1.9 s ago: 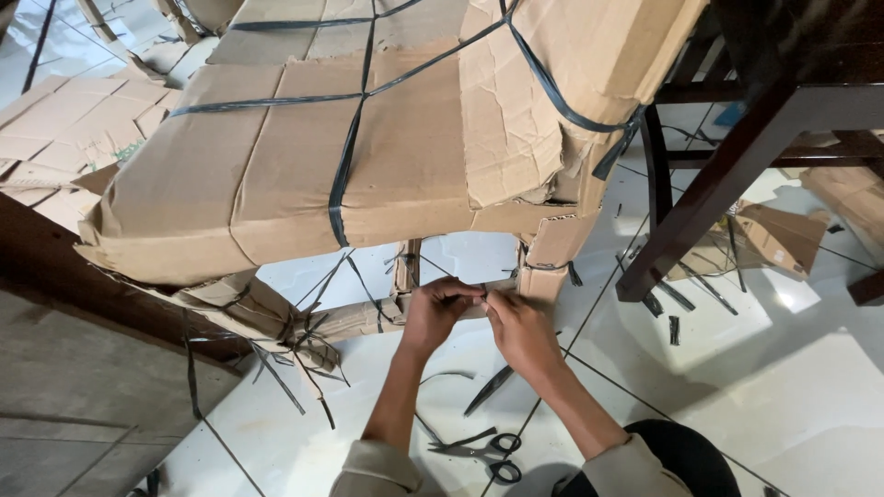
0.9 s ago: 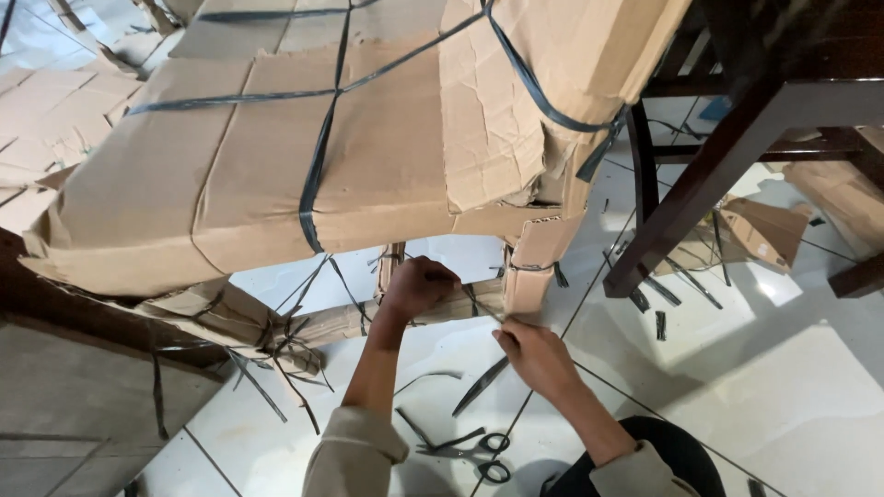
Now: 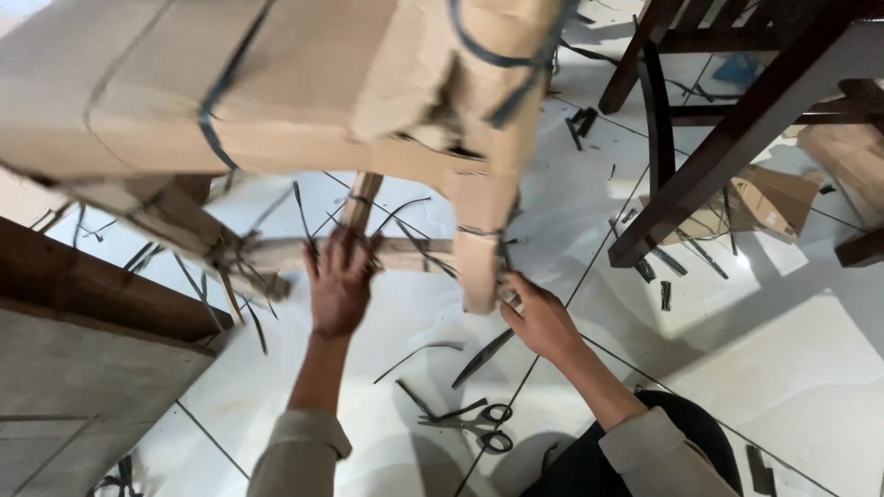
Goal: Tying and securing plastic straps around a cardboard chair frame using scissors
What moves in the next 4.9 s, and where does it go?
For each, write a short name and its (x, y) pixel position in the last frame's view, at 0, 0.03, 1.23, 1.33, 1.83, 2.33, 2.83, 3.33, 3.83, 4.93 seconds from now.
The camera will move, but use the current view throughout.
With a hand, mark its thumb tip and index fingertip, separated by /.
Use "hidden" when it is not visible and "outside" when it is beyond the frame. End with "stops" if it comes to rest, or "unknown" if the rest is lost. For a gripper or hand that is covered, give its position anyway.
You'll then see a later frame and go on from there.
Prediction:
cardboard-wrapped chair: (345, 117) (335, 110) (281, 141) stops
flat dark plastic strap: (482, 358) (482, 358) (406, 339) (406, 338) (424, 378) (435, 362) (438, 359) (432, 358) (438, 368) (426, 353)
left hand: (382, 266)/(382, 231) (373, 260)/(374, 227) (427, 364)/(438, 359) (423, 364)/(435, 360) (425, 375)/(428, 383) (431, 363)/(437, 357) (436, 362)/(437, 353) (430, 365)/(430, 361) (434, 372)/(437, 358) (409, 347)/(420, 357)
right hand: (505, 304)/(506, 280) (506, 306)/(500, 286) (443, 375)/(439, 369) (444, 384)/(435, 367) (433, 384)/(434, 384) (440, 359)/(442, 358) (446, 351)/(446, 356) (444, 357)/(435, 358) (448, 352)/(440, 363) (445, 343)/(441, 348)

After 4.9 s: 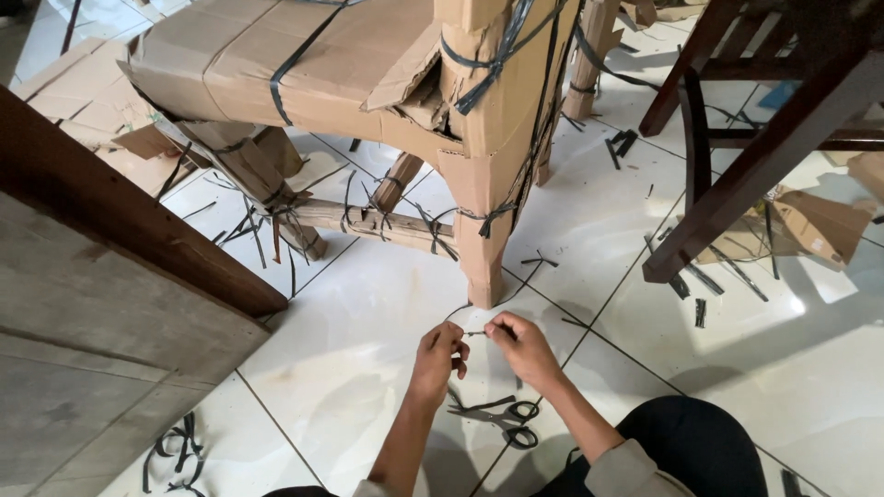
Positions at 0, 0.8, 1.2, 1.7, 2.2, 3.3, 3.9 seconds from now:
flat dark plastic strap: (472, 334) (486, 342) (459, 336) (468, 344) (473, 341) (483, 317) (476, 324)
left hand: (456, 329)/(465, 340) (481, 352)/(476, 361) (438, 327)/(445, 337) (464, 345)/(469, 347) (468, 343)/(470, 358) (472, 337)/(477, 336) (468, 340)/(470, 334)
right hand: (489, 329)/(486, 334) (491, 336)/(487, 337) (479, 352)/(470, 357) (476, 352)/(471, 356) (479, 345)/(476, 341) (482, 334)/(481, 334) (477, 337)/(475, 329)

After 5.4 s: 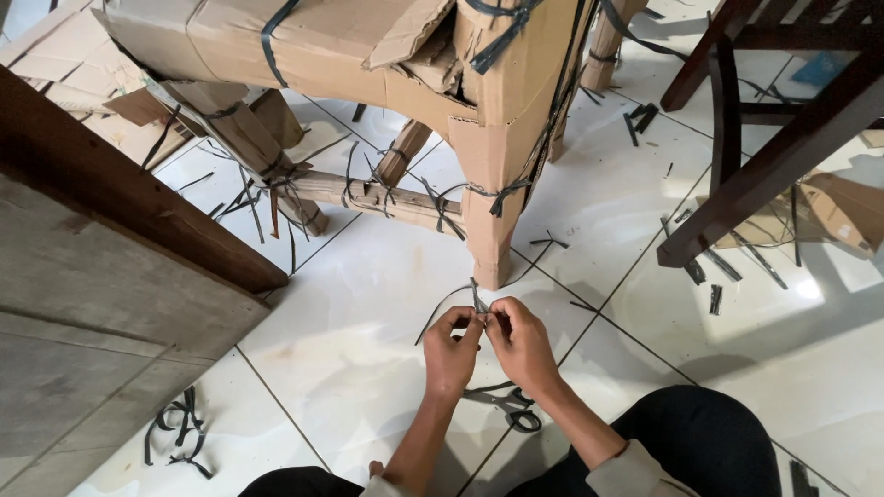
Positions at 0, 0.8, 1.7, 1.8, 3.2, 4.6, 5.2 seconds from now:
flat dark plastic strap: (479, 309) (539, 276) (522, 245) (520, 251) (484, 280) (493, 271) (497, 274)
left hand: (477, 319)/(482, 320) (475, 328)/(486, 325) (465, 269)/(470, 272) (468, 268)/(468, 275) (487, 312)/(492, 298) (479, 275)/(488, 286) (495, 272)/(500, 275)
right hand: (492, 316)/(488, 317) (537, 281)/(543, 274) (533, 233)/(519, 244) (531, 229)/(515, 247) (492, 281)/(482, 285) (522, 266)/(513, 264) (508, 284)/(495, 282)

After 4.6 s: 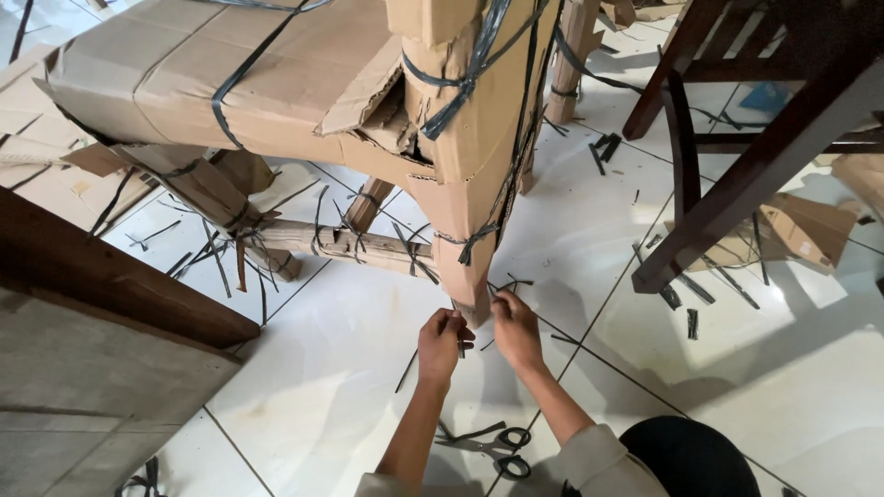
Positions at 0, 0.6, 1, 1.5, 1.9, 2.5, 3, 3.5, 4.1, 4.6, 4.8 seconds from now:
left hand: (456, 313)/(466, 323) (471, 310)/(477, 312) (473, 319)/(481, 321) (477, 323)/(476, 321) (464, 317)/(465, 316) (462, 325)/(464, 330) (464, 326)/(469, 332) (463, 328)/(472, 329) (472, 333)/(475, 331) stops
right hand: (498, 302)/(489, 300) (485, 323)/(472, 320) (475, 349)/(464, 350) (497, 313)/(476, 332) (484, 329)/(477, 334) (475, 325)/(473, 324) (472, 323)/(470, 325) (455, 326)/(463, 330) (475, 317)/(470, 326) (479, 321)/(479, 331) (482, 317)/(477, 323)

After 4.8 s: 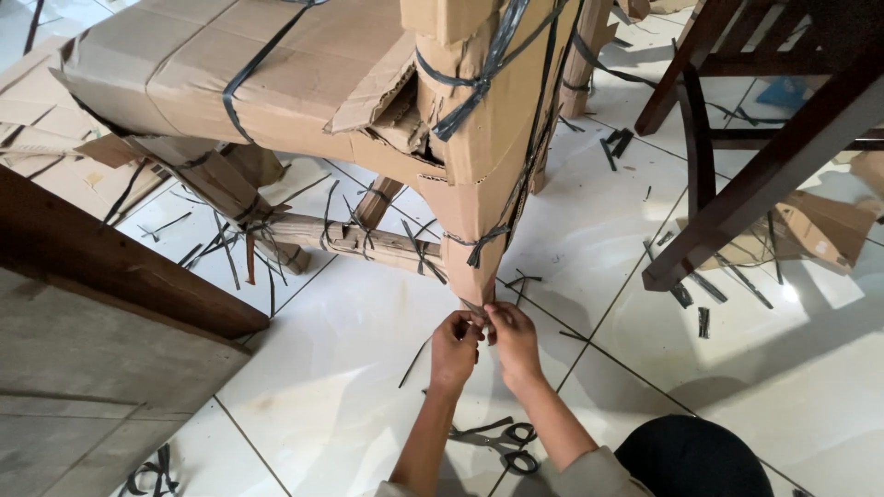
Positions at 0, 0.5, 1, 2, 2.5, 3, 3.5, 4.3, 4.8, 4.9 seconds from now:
left hand: (478, 325)/(482, 323) (477, 323)/(480, 323) (482, 325)/(485, 327) (463, 313)/(468, 316) (471, 320)/(470, 323) (477, 321)/(484, 302) (478, 317)/(484, 306) (477, 313)/(478, 305) (477, 323)/(482, 311) (478, 323)/(482, 311)
right hand: (490, 308)/(484, 313) (485, 311)/(495, 305) (476, 311)/(502, 294) (504, 288)/(500, 295) (505, 284)/(504, 287) (507, 306)/(511, 307) (479, 319)/(480, 310) (488, 315)/(482, 301) (486, 326)/(475, 302) (486, 326)/(475, 301)

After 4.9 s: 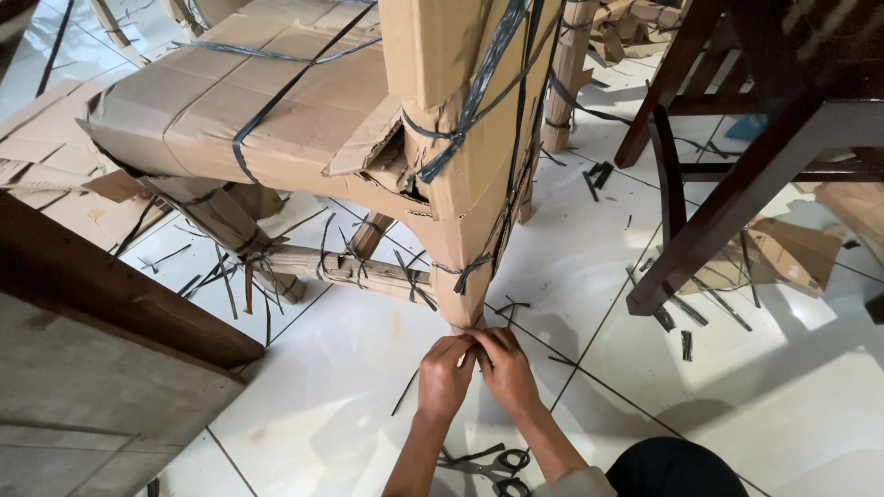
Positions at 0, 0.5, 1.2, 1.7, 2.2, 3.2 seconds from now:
right hand: (478, 355)/(467, 331) (477, 353)/(469, 332) (471, 345)/(468, 329) (463, 353)/(459, 328) (471, 348)/(468, 337) (487, 327)/(485, 329)

